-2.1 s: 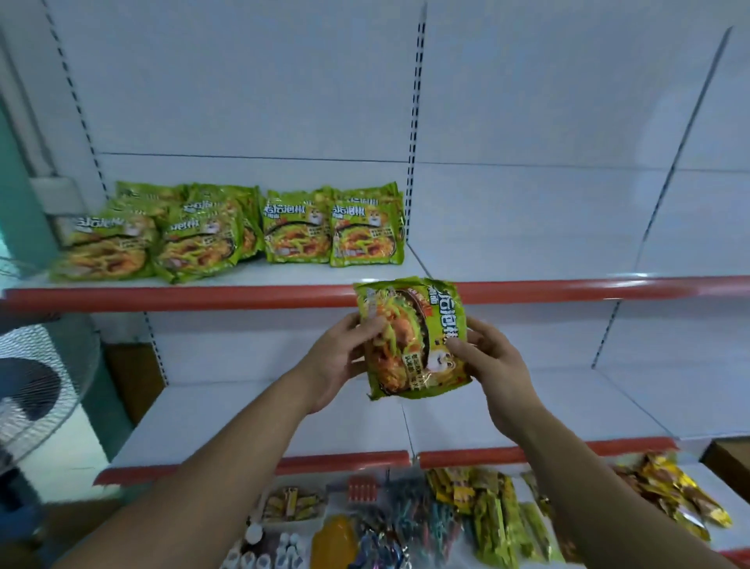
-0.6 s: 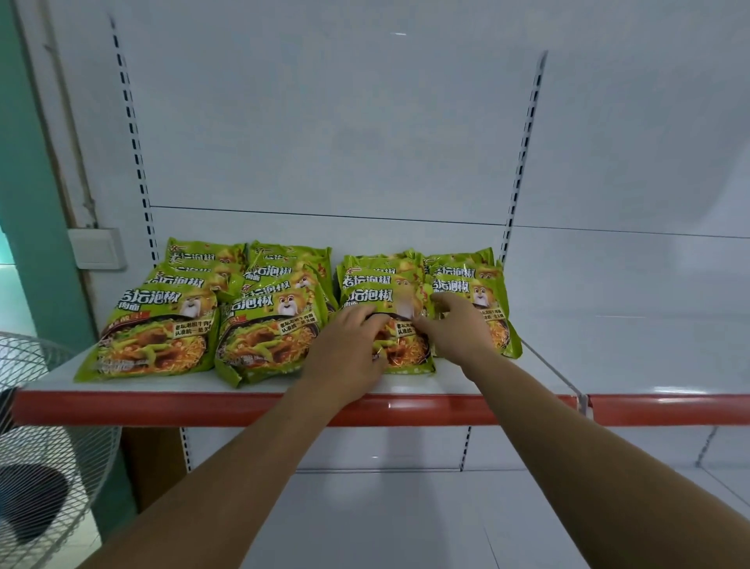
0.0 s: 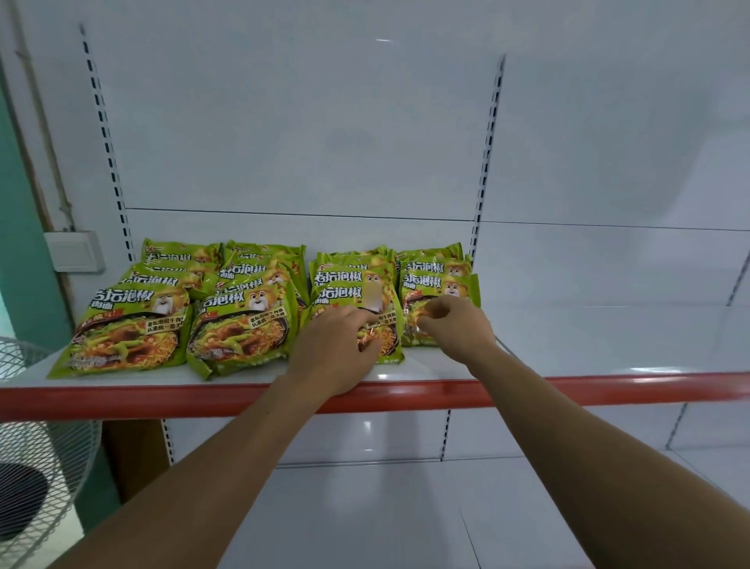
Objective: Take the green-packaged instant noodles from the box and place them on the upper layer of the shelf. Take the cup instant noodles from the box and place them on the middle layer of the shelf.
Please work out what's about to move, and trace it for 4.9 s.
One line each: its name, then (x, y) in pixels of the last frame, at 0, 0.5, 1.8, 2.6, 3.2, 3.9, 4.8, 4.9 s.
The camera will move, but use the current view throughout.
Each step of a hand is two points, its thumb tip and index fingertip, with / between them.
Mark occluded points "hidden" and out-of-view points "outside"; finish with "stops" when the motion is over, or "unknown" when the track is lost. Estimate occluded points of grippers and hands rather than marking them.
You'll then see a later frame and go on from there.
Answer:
left hand: (383, 330)/(378, 310) (516, 439)/(509, 437) outside outside outside outside outside outside
right hand: (419, 317)/(424, 305) (528, 378)/(519, 372) outside outside outside outside outside outside

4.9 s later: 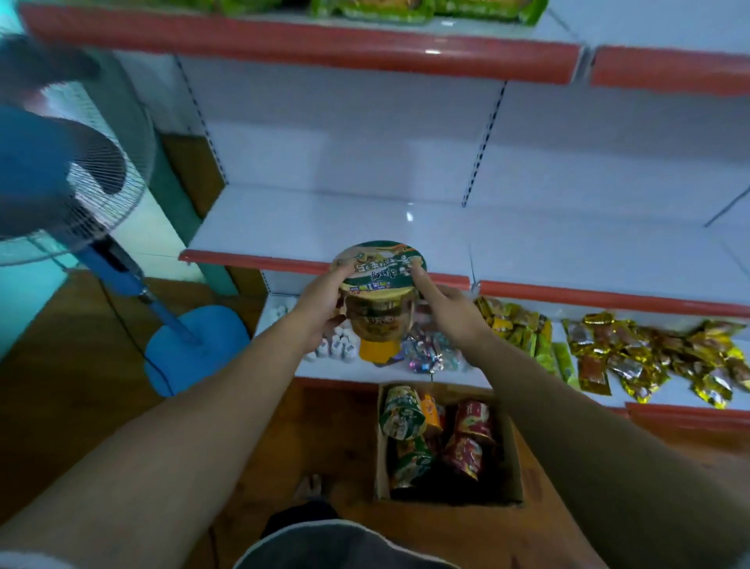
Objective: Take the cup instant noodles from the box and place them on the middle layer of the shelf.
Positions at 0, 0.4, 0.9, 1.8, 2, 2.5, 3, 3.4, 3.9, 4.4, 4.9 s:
green and cream noodle cup: (380, 285) (292, 236) (224, 193) (226, 206) (226, 206) (225, 214) stops
green and cream noodle cup: (402, 412) (402, 412) (402, 412) (402, 412) (402, 412) (402, 412) (402, 412) (402, 412) (402, 407) (402, 411) (414, 394)
left hand: (355, 262)/(362, 277) (261, 197)/(276, 212) (203, 177)/(213, 187) (207, 206)/(210, 201) (208, 205)/(211, 201) (240, 174)/(242, 178) (396, 319)/(390, 330) (426, 415)/(421, 418) (403, 424)/(395, 406) (398, 408)/(391, 399) (396, 369)/(395, 364)
right hand: (417, 264)/(406, 290) (314, 194)/(318, 239) (233, 166)/(245, 199) (238, 210)/(240, 223) (238, 208)/(239, 220) (292, 219)/(297, 225) (434, 292)/(438, 296) (468, 387)/(470, 389) (425, 428)/(433, 419) (418, 414)/(421, 412) (439, 382)/(441, 379)

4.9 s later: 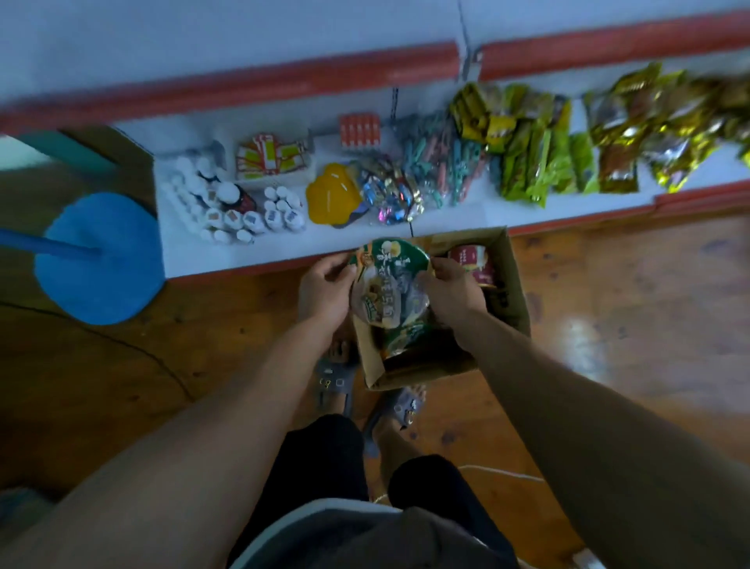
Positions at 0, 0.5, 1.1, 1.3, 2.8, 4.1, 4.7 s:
green and cream noodle cup: (390, 283) (219, 130) outside outside outside stops
left hand: (352, 263)/(349, 252) (5, 114)/(24, 78) unknown
right hand: (424, 269)/(427, 257) (226, 56)/(252, 27) unknown

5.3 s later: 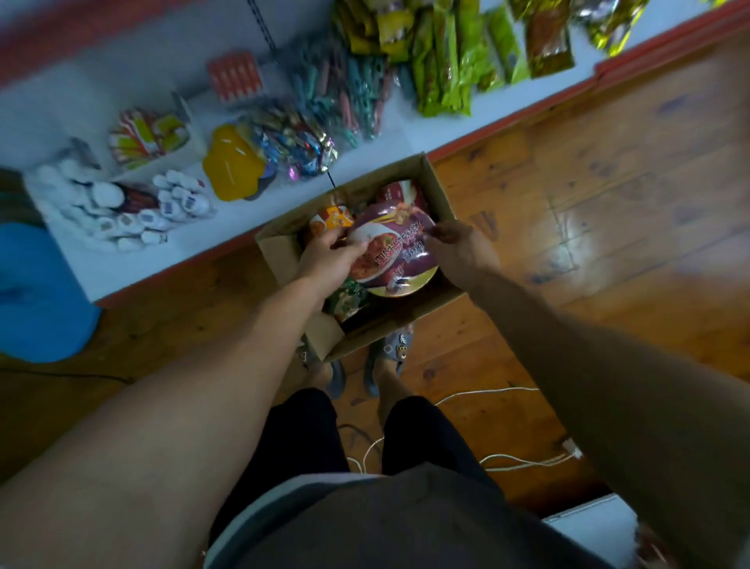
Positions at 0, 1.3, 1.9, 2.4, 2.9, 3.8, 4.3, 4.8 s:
maroon noodle cup: (393, 248) outside outside outside outside stops

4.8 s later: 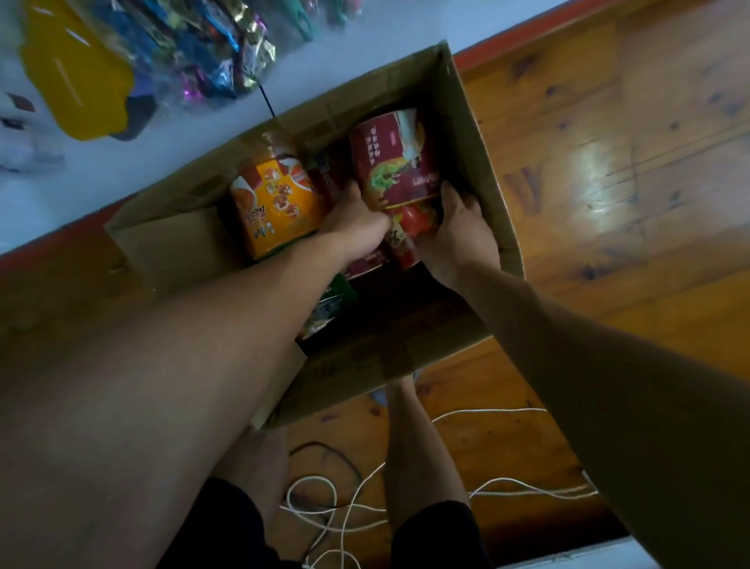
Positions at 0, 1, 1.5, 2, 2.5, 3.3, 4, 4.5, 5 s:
maroon noodle cup: (395, 158) (312, 158) hidden hidden hidden hidden hidden hidden hidden

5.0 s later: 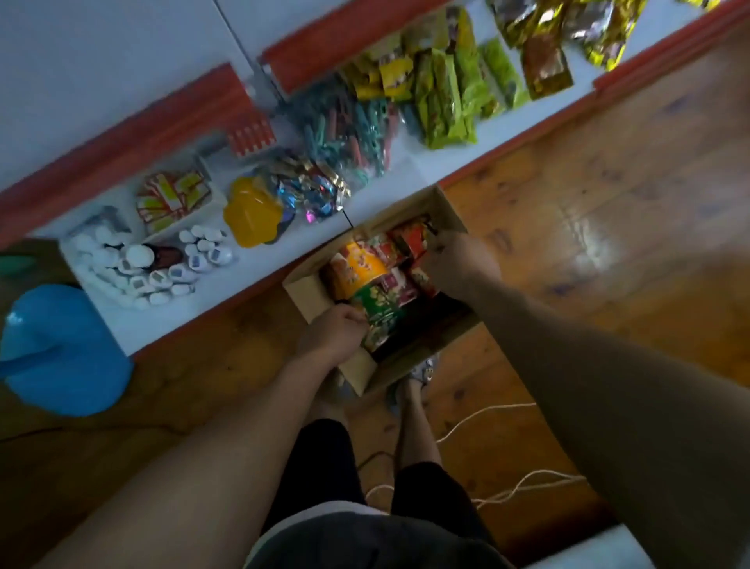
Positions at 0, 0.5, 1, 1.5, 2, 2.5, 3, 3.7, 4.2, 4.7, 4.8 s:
dark green noodle cup: (379, 310) (374, 309) (375, 312) (396, 306) (377, 253) (135, 45) outside outside outside stops
left hand: (365, 319)/(367, 321) (368, 326)/(352, 314) (368, 330)/(362, 319) (374, 313)/(371, 293) (319, 267)/(326, 236) outside outside outside outside (354, 308)/(357, 283) (375, 334)/(375, 314)
right hand: (428, 253)/(428, 253) (388, 313)/(392, 305) (397, 321)/(396, 309) (420, 304)/(423, 293) (425, 232)/(418, 213) outside outside outside outside (376, 57)/(382, 28) (411, 139)/(410, 114)

